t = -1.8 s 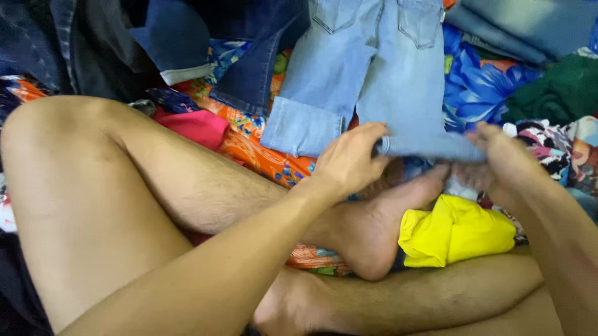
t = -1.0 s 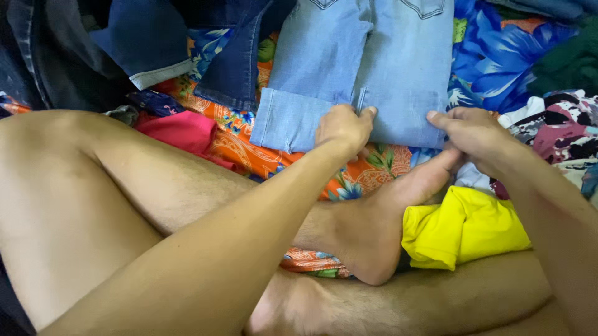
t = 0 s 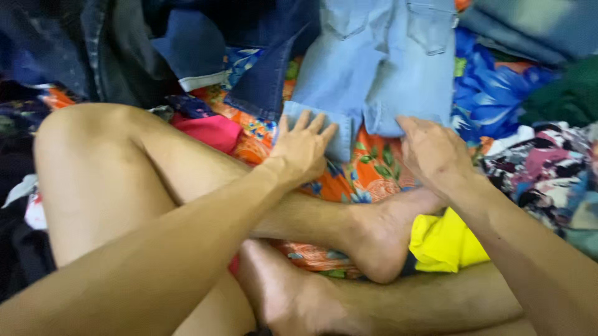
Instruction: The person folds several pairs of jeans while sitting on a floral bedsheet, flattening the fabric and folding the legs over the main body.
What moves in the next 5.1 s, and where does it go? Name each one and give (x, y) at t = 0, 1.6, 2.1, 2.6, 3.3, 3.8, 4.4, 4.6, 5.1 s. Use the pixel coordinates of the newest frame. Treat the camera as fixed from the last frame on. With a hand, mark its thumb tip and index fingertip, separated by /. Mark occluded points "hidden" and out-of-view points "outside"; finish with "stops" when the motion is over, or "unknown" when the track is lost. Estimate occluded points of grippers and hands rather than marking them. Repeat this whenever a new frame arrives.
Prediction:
light blue jeans: (381, 67) (376, 74) (375, 92) (367, 101) (364, 94) (364, 94) (362, 94) (365, 93) (368, 93)
left hand: (318, 160)/(336, 130) (324, 178)/(327, 139) (326, 199)/(331, 186) (327, 175)/(320, 167) (271, 165)/(276, 158) (282, 160)/(278, 143) (279, 159)/(260, 139) (281, 171)/(287, 162) (285, 173)/(287, 168)
right hand: (410, 145)/(400, 130) (445, 171)/(407, 167) (368, 200)/(377, 166) (334, 180)/(334, 152) (318, 185)/(328, 154) (317, 180)/(326, 164) (317, 185)/(320, 172) (320, 189)/(320, 180) (301, 208)/(312, 179)

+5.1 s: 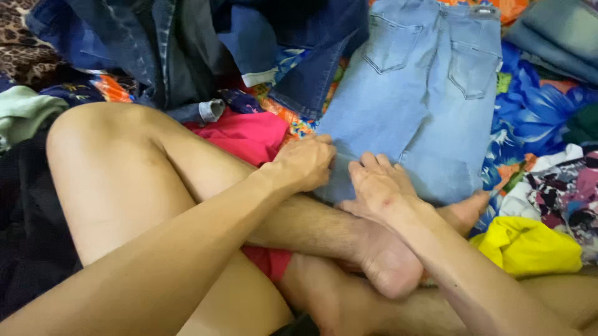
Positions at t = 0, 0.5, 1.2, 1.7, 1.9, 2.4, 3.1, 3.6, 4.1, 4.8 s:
light blue jeans: (420, 101) (418, 93) (418, 92) (417, 91) (417, 89) (418, 91) (414, 83) (416, 74) (418, 78) (413, 87)
left hand: (326, 174)/(327, 170) (328, 138)/(333, 138) (337, 119)/(320, 131) (340, 130)/(334, 110) (355, 152)/(353, 129) (348, 169)/(370, 134) (342, 172)/(362, 141) (348, 175)/(364, 138) (342, 167)/(358, 142) (345, 116)/(332, 98)
right hand: (343, 211)/(354, 183) (367, 160)/(364, 159) (371, 139)/(397, 124) (344, 165)/(365, 131) (355, 164)/(368, 132) (409, 205)/(413, 172) (447, 141)/(441, 128) (442, 109)/(460, 92) (414, 128)/(437, 103) (393, 116)/(398, 120)

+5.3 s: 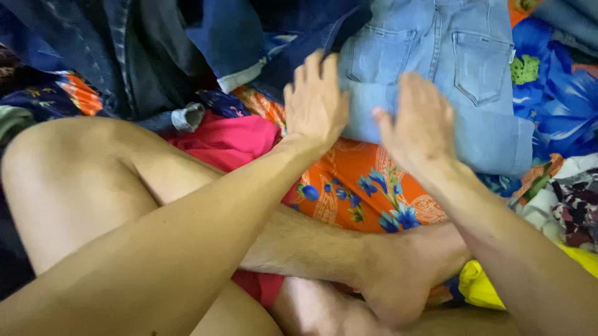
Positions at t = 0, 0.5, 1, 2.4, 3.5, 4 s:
light blue jeans: (435, 86) (433, 79) (440, 74) (482, 81) (389, 120) (393, 120)
left hand: (348, 102)/(339, 73) (338, 116)/(319, 99) (365, 81)/(334, 88) (469, 116)/(410, 109) (381, 227)/(374, 171) (371, 227)/(391, 187)
right hand: (384, 114)/(405, 85) (367, 137)/(394, 104) (417, 108)/(412, 108) (502, 115)/(532, 131) (468, 106)/(464, 113) (445, 90)/(453, 85)

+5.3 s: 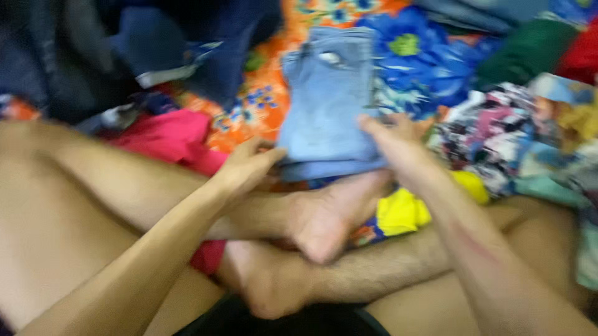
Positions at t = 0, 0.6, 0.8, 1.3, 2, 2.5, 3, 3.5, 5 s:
light blue jeans: (330, 105) (327, 106) (320, 116) (309, 125) (322, 115) (323, 116) (319, 118) (315, 117) (315, 116)
left hand: (290, 150)/(280, 148) (291, 137)/(278, 150) (288, 141)/(279, 152) (260, 146)/(266, 153) (289, 96)/(267, 96) (287, 96)/(271, 106) (281, 94)/(269, 106) (273, 94)/(265, 105) (271, 92)/(263, 103)
right hand: (362, 120)/(389, 120) (363, 126)/(383, 129) (363, 132)/(377, 131) (357, 209)/(347, 139) (345, 90)/(366, 111) (347, 87)/(369, 106) (345, 97)/(345, 97) (343, 98)/(349, 103) (342, 97)/(354, 104)

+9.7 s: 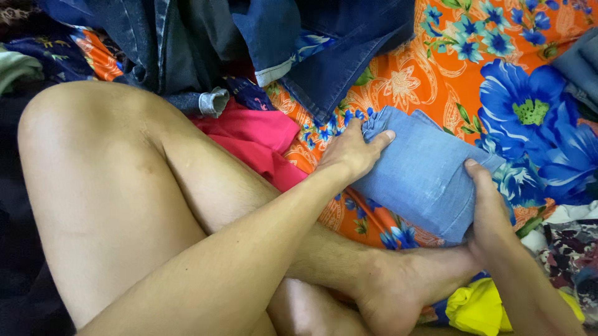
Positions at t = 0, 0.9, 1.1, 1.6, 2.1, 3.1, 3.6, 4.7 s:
light blue jeans: (424, 173) (423, 173) (423, 174) (448, 195) (556, 184) (547, 146) outside outside
left hand: (392, 136)/(363, 132) (392, 134)/(363, 130) (392, 135)/(363, 130) (416, 159)/(359, 161) (525, 148)/(443, 139) (475, 119)/(433, 123) outside (367, 142)/(351, 108)
right hand: (471, 168)/(469, 171) (470, 167)/(462, 171) (469, 168)/(458, 169) (485, 165)/(481, 176) (572, 191)/(530, 179) (578, 151)/(548, 164) outside (454, 142)/(447, 145)

